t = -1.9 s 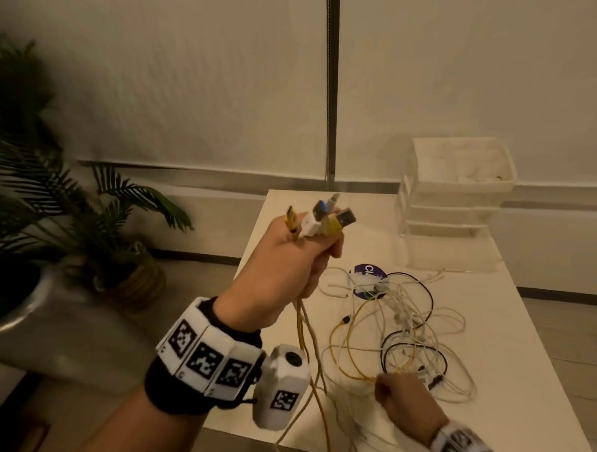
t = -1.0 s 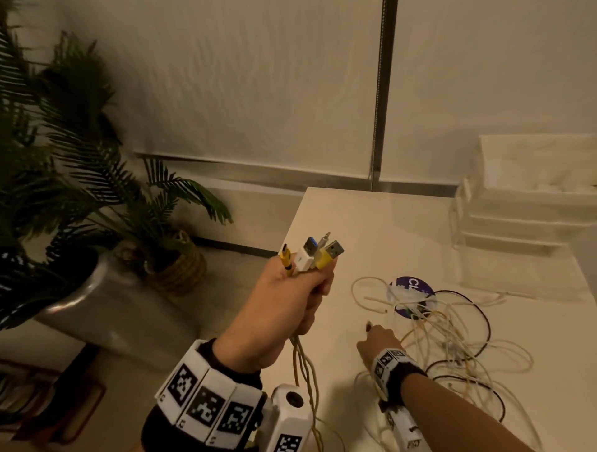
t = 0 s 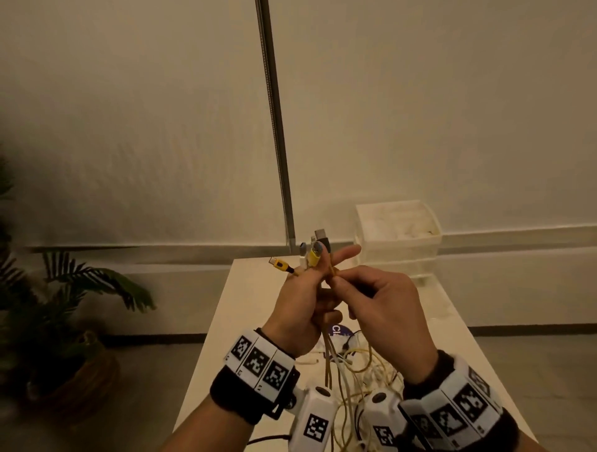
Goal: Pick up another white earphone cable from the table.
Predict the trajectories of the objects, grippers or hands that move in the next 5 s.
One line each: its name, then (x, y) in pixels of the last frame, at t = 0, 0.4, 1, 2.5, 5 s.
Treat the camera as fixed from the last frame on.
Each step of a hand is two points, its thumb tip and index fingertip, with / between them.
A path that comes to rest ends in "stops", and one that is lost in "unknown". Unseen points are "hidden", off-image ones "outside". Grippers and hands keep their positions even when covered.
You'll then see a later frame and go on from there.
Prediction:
bundle of yellow and white cables: (327, 340) (306, 335) (285, 397) (285, 357) hidden
yellow cable with black plug: (353, 354) (321, 296) (338, 382) (360, 302) hidden
left hand: (327, 245)/(359, 252) (301, 246)/(334, 271) (355, 317)/(352, 315) (293, 272)/(308, 289) unknown
right hand: (334, 279)/(325, 279) (320, 303)/(312, 289) (367, 324)/(371, 349) (378, 324)/(370, 344) unknown

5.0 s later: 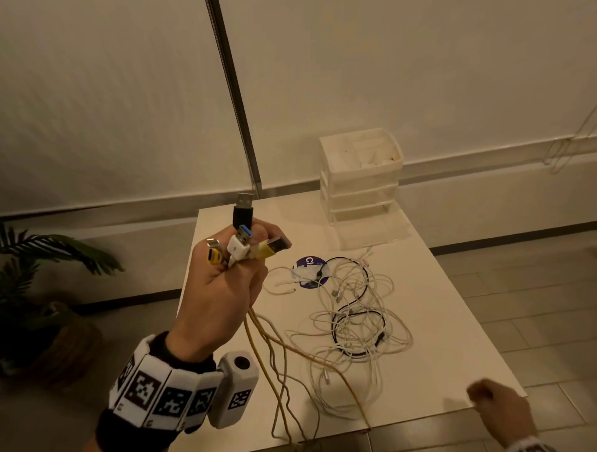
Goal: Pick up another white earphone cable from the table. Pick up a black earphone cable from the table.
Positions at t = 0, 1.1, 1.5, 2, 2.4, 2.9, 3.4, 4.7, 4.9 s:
bundle of yellow and white cables: hidden (269, 274) (301, 260) (282, 263) (294, 262) (282, 255) (217, 219) (261, 257) (277, 260)
white USB cable: hidden (348, 267) (381, 242) (343, 206) (327, 247) (293, 233) (285, 234) (333, 189) (345, 227)

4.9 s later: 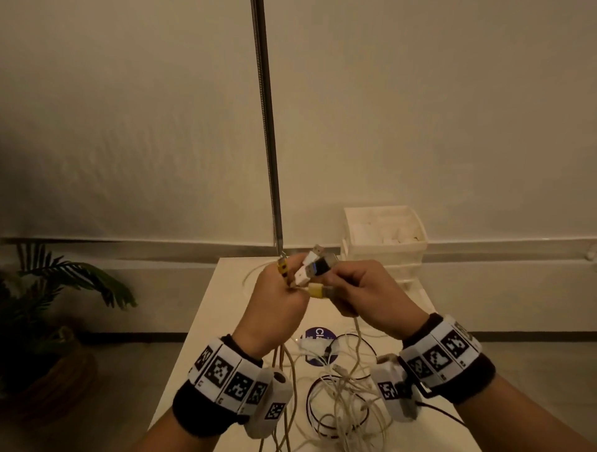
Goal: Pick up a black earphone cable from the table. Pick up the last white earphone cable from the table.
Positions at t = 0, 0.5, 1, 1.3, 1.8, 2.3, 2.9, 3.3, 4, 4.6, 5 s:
bundle of yellow and white cables: (281, 352) (247, 316) (277, 362) (281, 354) (247, 323) hidden hidden hidden (222, 450) (311, 376) (314, 359)
white USB cable: (356, 326) (310, 291) (352, 339) (354, 338) (347, 293) hidden hidden hidden hidden hidden hidden
white cable with slim plug: hidden hidden hidden hidden hidden hidden hidden hidden (330, 429) (359, 320) (369, 313)
left hand: (318, 276)/(332, 270) (247, 242)/(249, 243) (317, 289)/(336, 269) (314, 272)/(325, 274) (257, 239)/(267, 220) unknown
right hand: (323, 273)/(321, 295) (327, 307)/(319, 320) (334, 290)/(326, 300) (340, 288)/(330, 297) (349, 313)/(345, 329) unknown

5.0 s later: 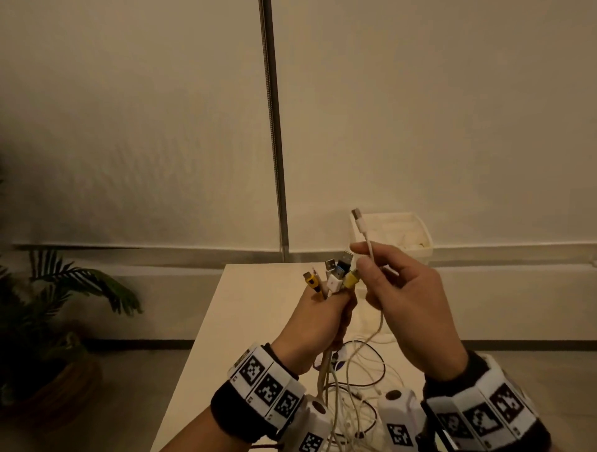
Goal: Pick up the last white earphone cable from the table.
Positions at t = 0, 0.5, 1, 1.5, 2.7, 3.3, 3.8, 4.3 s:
bundle of yellow and white cables: (326, 359) (327, 355) (325, 350) (325, 362) (282, 368) (299, 378) (263, 325) (289, 359)
white cable with slim plug: (381, 312) (362, 277) (370, 300) (364, 363) (387, 344) (393, 351) (357, 286) (394, 339)
left hand: (349, 282)/(346, 310) (350, 296)/(342, 311) (334, 263)/(339, 285) (355, 267)/(372, 267) (311, 284)/(331, 294) (340, 300)/(353, 315) (270, 240)/(281, 254) (328, 271)/(353, 263)
right hand: (359, 264)/(350, 247) (345, 264)/(341, 265) (361, 275)/(347, 271) (346, 300)/(330, 296) (363, 295)/(362, 322) (363, 290)/(357, 316) (373, 289)/(367, 314) (365, 280)/(358, 306)

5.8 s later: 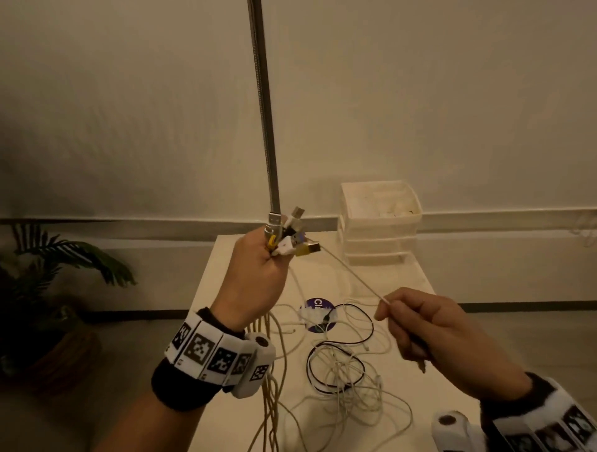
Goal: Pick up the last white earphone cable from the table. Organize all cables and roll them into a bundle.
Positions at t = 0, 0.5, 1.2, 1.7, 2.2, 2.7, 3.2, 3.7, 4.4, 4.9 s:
bundle of yellow and white cables: (264, 322) (245, 335) (291, 411) (236, 398) (312, 367) (271, 315) (254, 293) (301, 327) (264, 307) (291, 332)
white cable with slim plug: (364, 282) (324, 451) hidden hidden hidden hidden hidden hidden hidden hidden
long white cable: hidden outside outside outside (365, 320) (337, 282) (354, 284) (383, 303) (369, 268) (379, 313)
left hand: (291, 234)/(307, 242) (253, 231)/(265, 238) (320, 309)/(325, 325) (256, 285)/(290, 285) (349, 270)/(339, 297) (266, 218)/(279, 230) (246, 201)/(248, 238) (354, 268)/(353, 258) (293, 238)/(297, 215) (329, 264)/(336, 267)

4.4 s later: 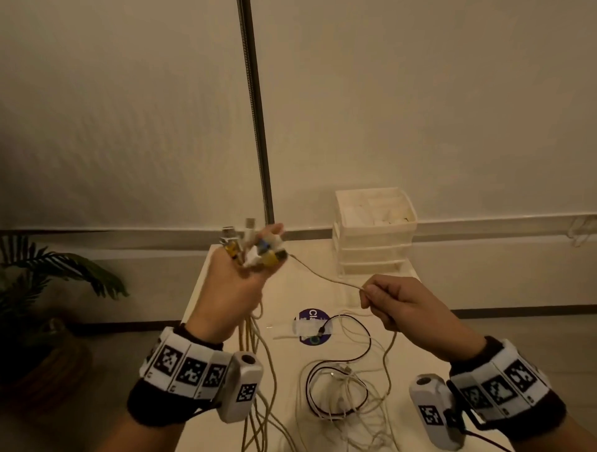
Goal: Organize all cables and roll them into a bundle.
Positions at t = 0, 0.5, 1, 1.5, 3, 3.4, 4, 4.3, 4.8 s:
bundle of yellow and white cables: (250, 328) (278, 355) (234, 354) (264, 356) hidden hidden hidden (319, 379) (320, 364)
long white cable: (359, 287) (369, 337) (344, 304) (361, 344) hidden hidden hidden hidden hidden
thin white cable: hidden hidden hidden hidden (432, 422) (432, 422) (432, 422) (434, 420) (435, 400)
left hand: (281, 254)/(285, 229) (319, 280)/(325, 284) (291, 282)/(294, 257) (298, 283)/(307, 290) unknown
right hand: (367, 287)/(365, 311) (339, 282)/(334, 305) (360, 300)/(358, 325) (342, 296)/(337, 320) unknown

